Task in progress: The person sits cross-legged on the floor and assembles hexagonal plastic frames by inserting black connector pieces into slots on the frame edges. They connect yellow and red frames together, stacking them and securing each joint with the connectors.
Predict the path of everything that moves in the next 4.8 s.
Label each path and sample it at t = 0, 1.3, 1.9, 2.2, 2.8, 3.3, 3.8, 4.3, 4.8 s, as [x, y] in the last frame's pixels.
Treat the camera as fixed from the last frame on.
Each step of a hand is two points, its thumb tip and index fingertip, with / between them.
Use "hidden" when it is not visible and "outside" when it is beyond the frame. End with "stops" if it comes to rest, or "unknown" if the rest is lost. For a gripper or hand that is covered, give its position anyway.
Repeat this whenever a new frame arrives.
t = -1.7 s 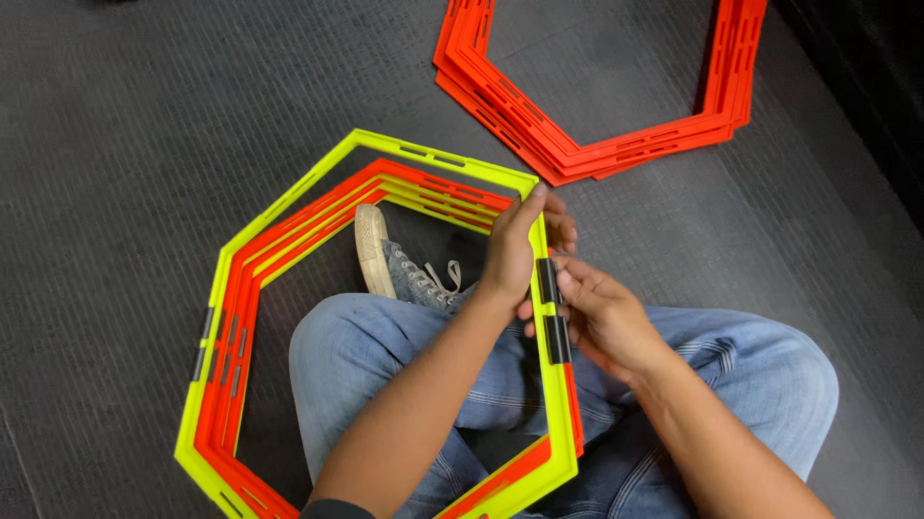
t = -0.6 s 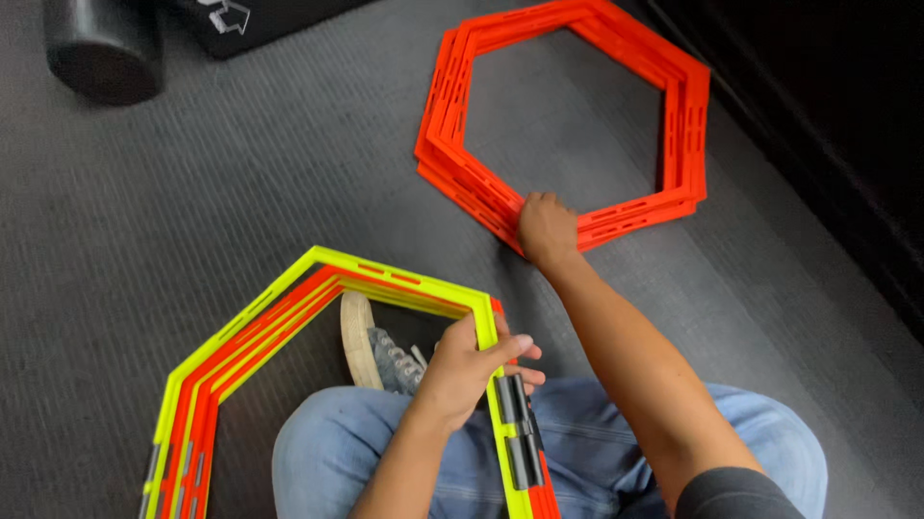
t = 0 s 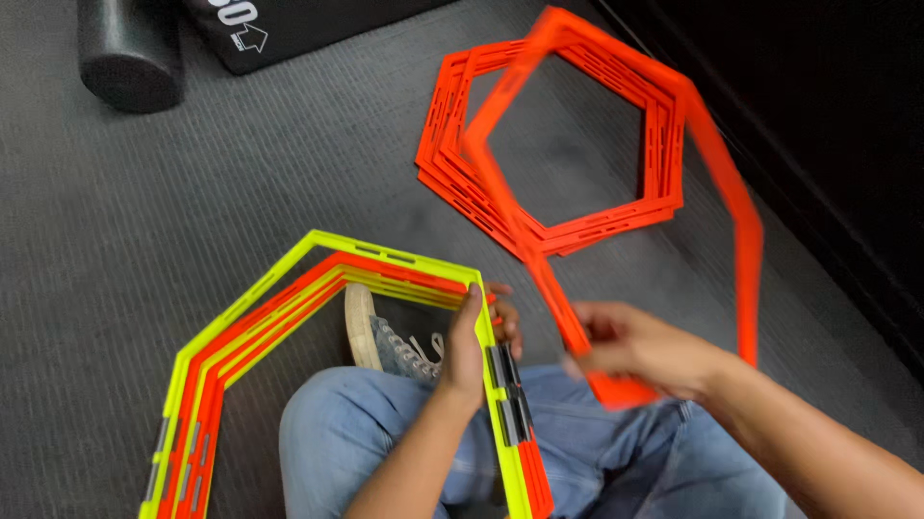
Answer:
linked stack of yellow and red hexagonal frames: [339, 425] [344, 435] [361, 422] [368, 414] [380, 405] [381, 406] [388, 400] [385, 409] [384, 407]
red hexagonal frame: [614, 209] [662, 396] [682, 367] [679, 353] [673, 347] [670, 350] [680, 345] [677, 348] [668, 348]
left hand: [474, 285]/[505, 295] [541, 321]/[531, 309] [493, 338]/[517, 341] [509, 343]/[523, 336] [519, 343]/[504, 386] [523, 344]/[518, 379] [531, 353]/[543, 371] [533, 389]/[533, 385] [530, 404]/[528, 388]
right hand: [559, 352]/[562, 337] [553, 246]/[529, 256] [528, 255]/[538, 254] [526, 257]/[536, 253] [533, 262]/[544, 259] [531, 271]/[543, 265] [541, 265]/[554, 259] [546, 270]/[556, 265] [539, 274]/[549, 269]

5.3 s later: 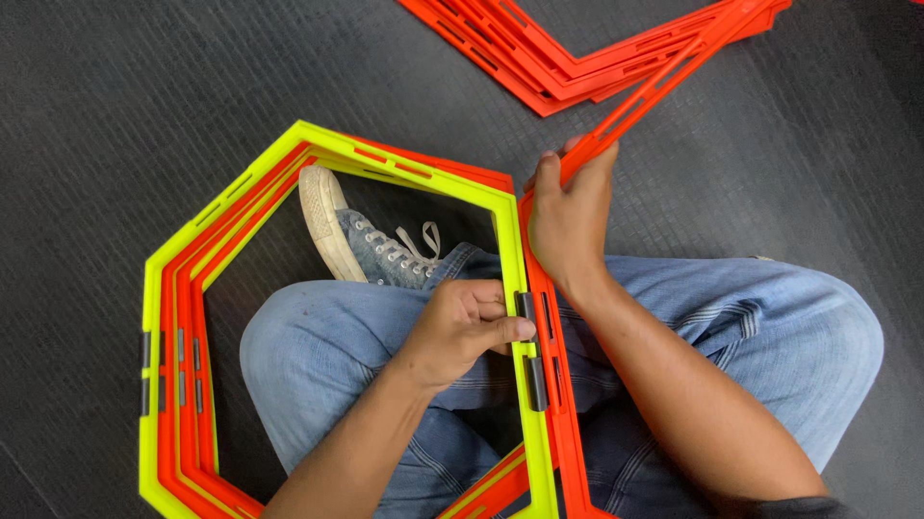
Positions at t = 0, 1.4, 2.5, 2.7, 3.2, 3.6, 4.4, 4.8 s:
linked stack of yellow and red hexagonal frames: [349, 350] [353, 344] [346, 341] [343, 345] [336, 357] [340, 365] [350, 373] [340, 383]
red hexagonal frame: [758, 267] [764, 283] [771, 282] [772, 278] [799, 296] [774, 306] [776, 313] [714, 352]
left hand: [541, 329]/[544, 312] [544, 322]/[546, 302] [574, 343]/[559, 301] [566, 338]/[553, 294] [554, 330]/[558, 297] [550, 222]/[543, 277] [568, 224]/[561, 259] [544, 227]/[519, 275]
right hand: [548, 155]/[567, 145] [558, 147]/[577, 140] [536, 198]/[545, 179] [536, 300]/[528, 282] [531, 353]/[534, 338] [532, 351]/[538, 357] [555, 361]/[543, 338] [550, 427]/[533, 393]

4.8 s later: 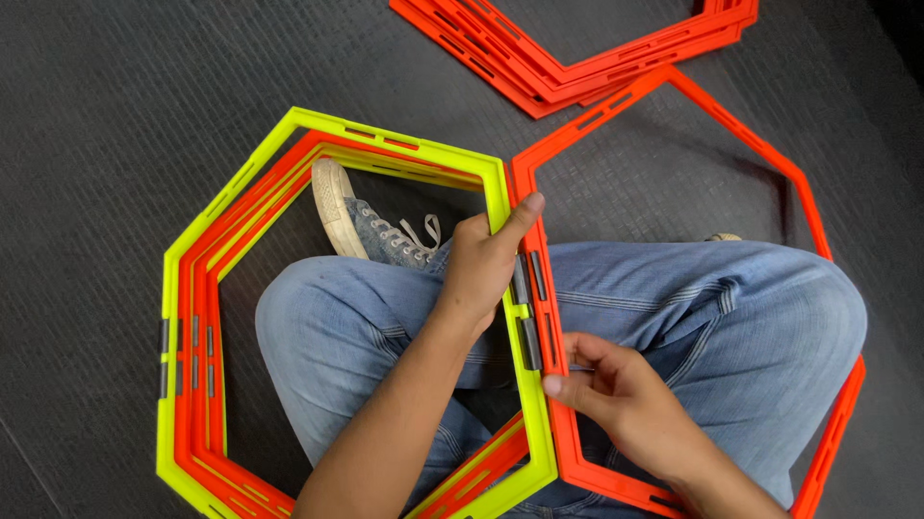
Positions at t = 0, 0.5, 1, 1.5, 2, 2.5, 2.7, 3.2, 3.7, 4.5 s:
linked stack of yellow and red hexagonal frames: [355, 334] [362, 344] [365, 357] [368, 370] [370, 378] [370, 386] stops
red hexagonal frame: [686, 303] [759, 292] [770, 309] [736, 338] [754, 334] [764, 330] [756, 338] [781, 321] [753, 329] [704, 360]
left hand: [536, 198]/[515, 241] [554, 322]/[551, 314] [559, 326]/[555, 314] [560, 292]/[540, 344] [556, 299]/[542, 350] [557, 306]/[539, 355] [559, 309]/[543, 359] [561, 307]/[541, 365] [557, 303]/[540, 355] [590, 367]/[579, 332]
right hand: [543, 381]/[528, 354] [542, 384]/[543, 370] [548, 393]/[554, 391] [549, 410]/[540, 402] [552, 442]/[532, 403] [559, 449]/[539, 421] [561, 462]/[540, 428] [558, 448]/[535, 415] [561, 435]/[540, 408] [540, 206]/[535, 185]

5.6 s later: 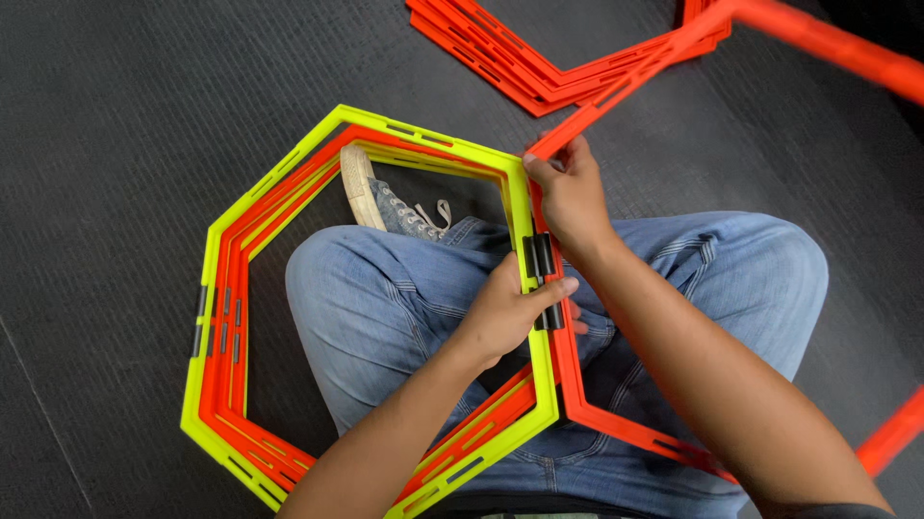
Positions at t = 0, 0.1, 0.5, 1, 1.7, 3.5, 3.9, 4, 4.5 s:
linked stack of yellow and red hexagonal frames: [372, 317] [373, 317] [374, 324] [368, 329] [360, 353] [333, 411] [343, 382] [346, 369] [363, 334]
red hexagonal frame: [751, 259] [755, 244] [690, 287] [700, 293] [780, 329] [324, 413] [338, 377] [343, 364] [358, 326]
left hand: [590, 282]/[567, 272] [596, 283]/[571, 269] [587, 265]/[555, 245] [566, 265]/[554, 256] [554, 249]/[533, 275] unknown
right hand: [526, 157]/[542, 138] [528, 154]/[547, 131] [521, 144]/[524, 135] [561, 266]/[589, 238] [667, 408]/[666, 394] [470, 492]/[445, 474] [482, 410]/[467, 391] [490, 354]/[486, 327] [504, 215]/[522, 221]

